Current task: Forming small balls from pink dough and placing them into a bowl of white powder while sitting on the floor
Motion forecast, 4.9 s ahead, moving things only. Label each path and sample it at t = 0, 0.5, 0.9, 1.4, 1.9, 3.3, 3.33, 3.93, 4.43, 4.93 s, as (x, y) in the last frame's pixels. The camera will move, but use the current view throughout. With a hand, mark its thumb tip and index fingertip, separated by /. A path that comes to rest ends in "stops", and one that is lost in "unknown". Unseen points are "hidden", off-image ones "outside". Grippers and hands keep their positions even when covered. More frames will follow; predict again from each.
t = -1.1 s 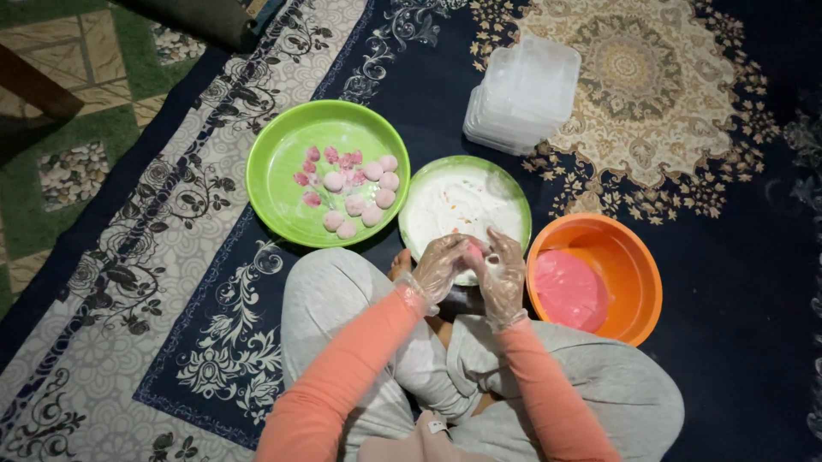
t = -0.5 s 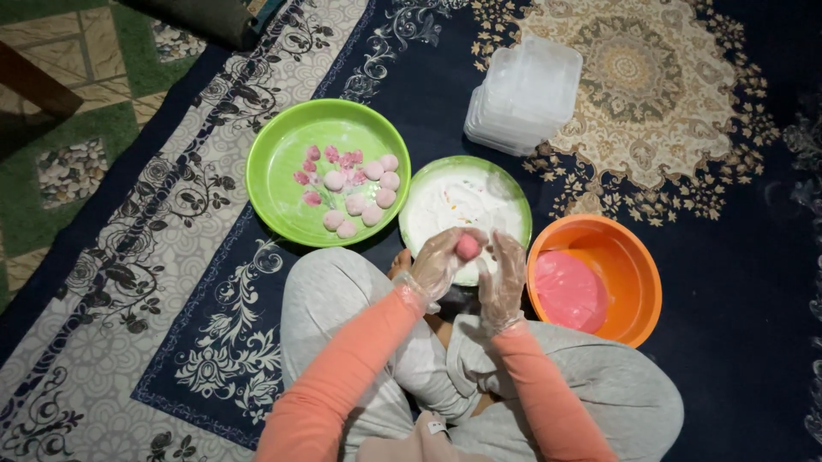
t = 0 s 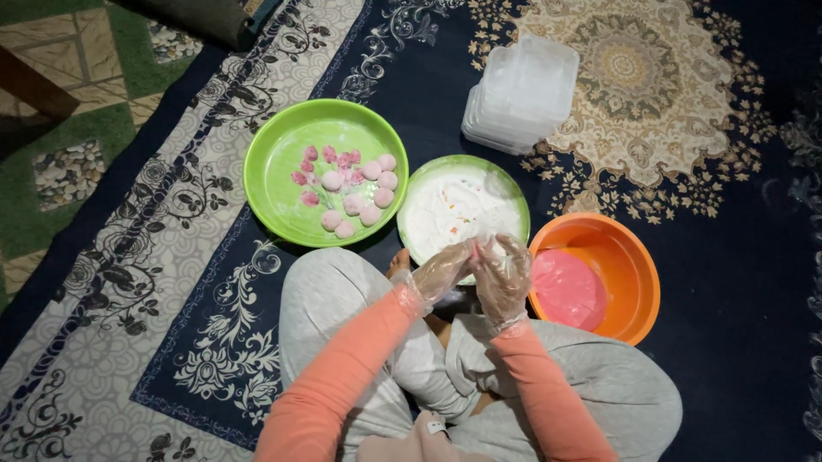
pink dough ball: (477, 254) (470, 244) (479, 254) (466, 253) (456, 241) (460, 243) (460, 243) (479, 241) (496, 243) (470, 255)
left hand: (469, 229)/(484, 249) (461, 232)/(472, 239) (472, 240)/(475, 258) (488, 257)/(482, 248) (479, 249)/(469, 238) (459, 229)/(464, 223) (458, 229)/(465, 225) (459, 230)/(483, 230) (436, 232)/(437, 212) (403, 200)/(395, 186)
right hand: (473, 256)/(479, 247) (491, 252)/(496, 225) (469, 257)/(484, 251) (464, 255)/(472, 238) (493, 248)/(513, 225) (495, 245)/(505, 234) (495, 246)/(503, 234) (474, 244)/(483, 222) (489, 241)/(500, 223) (486, 245)/(486, 227)

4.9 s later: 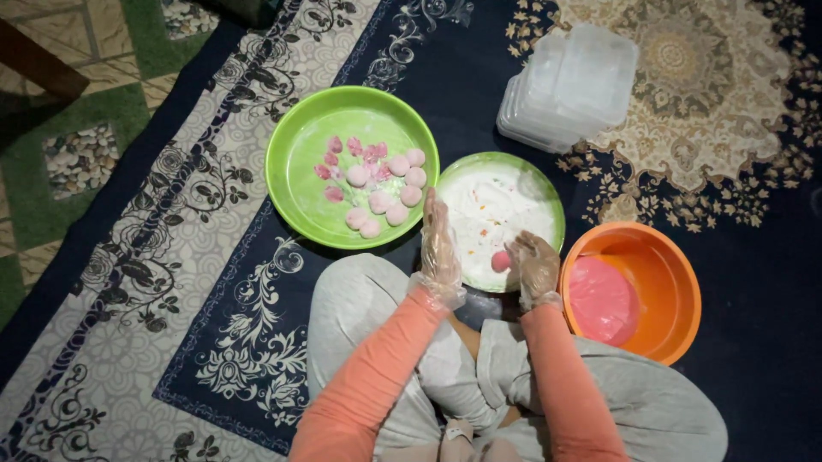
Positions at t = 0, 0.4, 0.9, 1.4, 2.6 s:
pink dough ball: (501, 261) (485, 271) (480, 259) (458, 237) hidden
left hand: (439, 206)/(429, 188) (384, 190)/(385, 168) (403, 198)/(407, 180) (413, 196)/(416, 178) (415, 197)/(425, 179)
right hand: (518, 250)/(519, 231) (484, 265)/(494, 256) (477, 255)/(489, 245) (472, 249)/(476, 234) (496, 224)/(493, 205)

